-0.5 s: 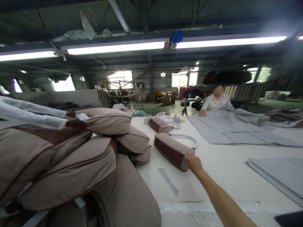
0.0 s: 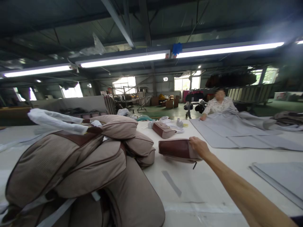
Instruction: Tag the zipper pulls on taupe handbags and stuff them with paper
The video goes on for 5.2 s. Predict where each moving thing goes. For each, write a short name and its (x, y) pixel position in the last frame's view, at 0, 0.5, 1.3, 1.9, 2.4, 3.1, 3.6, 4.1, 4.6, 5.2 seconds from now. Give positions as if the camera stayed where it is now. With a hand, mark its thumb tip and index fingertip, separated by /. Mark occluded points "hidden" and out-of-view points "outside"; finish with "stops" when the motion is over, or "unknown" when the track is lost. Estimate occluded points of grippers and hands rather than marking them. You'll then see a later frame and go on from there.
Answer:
right hand: (191, 143)/(190, 143) outside unknown

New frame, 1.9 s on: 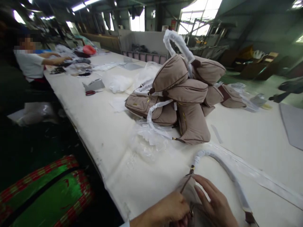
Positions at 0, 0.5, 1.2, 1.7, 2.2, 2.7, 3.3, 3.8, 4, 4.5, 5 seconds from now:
taupe handbag with wrapped handle: (199, 208) (201, 209) (204, 210) outside outside outside outside outside stops
small white paper wrap: hidden hidden (188, 162) (195, 222) (191, 216) (194, 206) (188, 195) (185, 191) (181, 196) (186, 198) (180, 206)
right hand: (196, 189)/(191, 178) (152, 144)/(149, 144) (191, 159)/(191, 161) (193, 210)/(196, 219) (189, 204)/(195, 214) (194, 192)/(196, 208) (199, 184)/(194, 182) (191, 195)/(189, 197) (191, 195)/(189, 196) (189, 198)/(192, 202) (186, 205)/(186, 205)

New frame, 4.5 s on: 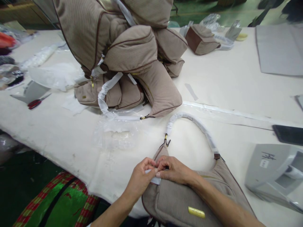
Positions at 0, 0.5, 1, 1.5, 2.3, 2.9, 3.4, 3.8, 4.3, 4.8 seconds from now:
small white paper wrap: (154, 177) (150, 186) (149, 184) (146, 185) (145, 183) (143, 185) (144, 186) (143, 185) (141, 187) (142, 189)
left hand: (158, 168)/(155, 165) (154, 185)/(152, 183) (154, 180)/(152, 184) (148, 183)/(147, 185) (146, 183)/(145, 184) (144, 185)/(145, 186) (144, 187)/(145, 187) (144, 186)/(145, 182) (144, 186)/(145, 186) (145, 189)/(146, 189)
right hand: (157, 175)/(161, 178) (155, 182)/(156, 182) (154, 186)/(156, 184) (152, 185)/(147, 180) (150, 182)/(150, 186) (148, 188)/(146, 191) (149, 186)/(148, 189) (149, 183)/(149, 187) (148, 186)/(148, 191) (150, 195)/(150, 197)

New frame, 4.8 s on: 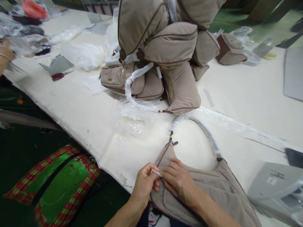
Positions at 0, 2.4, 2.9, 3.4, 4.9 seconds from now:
small white paper wrap: (156, 172) hidden hidden (170, 171) (166, 171)
right hand: (163, 179)/(163, 181) outside outside outside (169, 167)/(170, 180)

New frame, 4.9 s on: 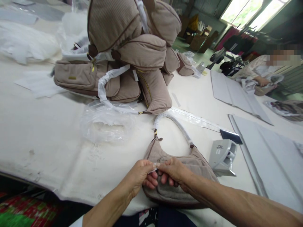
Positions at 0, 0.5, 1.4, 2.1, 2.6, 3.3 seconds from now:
left hand: (157, 165)/(156, 170) (156, 167)/(153, 169) (153, 161)/(150, 158) (154, 163)/(151, 173) (153, 163)/(153, 168) (153, 171)/(151, 165)
right hand: (156, 164)/(160, 175) (156, 168)/(154, 165) (151, 167)/(150, 168) (169, 147)/(171, 153) (165, 153)/(167, 159) (162, 142)/(161, 142)

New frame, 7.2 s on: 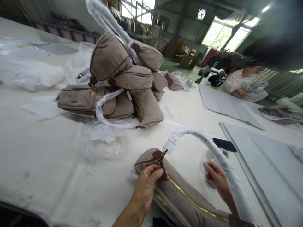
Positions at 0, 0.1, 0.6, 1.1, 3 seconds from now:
taupe handbag with wrapped handle: (182, 199) (180, 196) (177, 203) (175, 194) (160, 187)
small white paper wrap: (205, 168) (187, 172) (164, 184) (161, 162) hidden
left hand: (164, 169)/(164, 169) (164, 167)/(163, 166) (159, 166)/(159, 165) (158, 163)/(159, 160) (168, 148)/(166, 151)
right hand: (210, 161)/(208, 168) (188, 169)/(188, 175) (166, 183)/(168, 186) (161, 157)/(159, 164) unknown

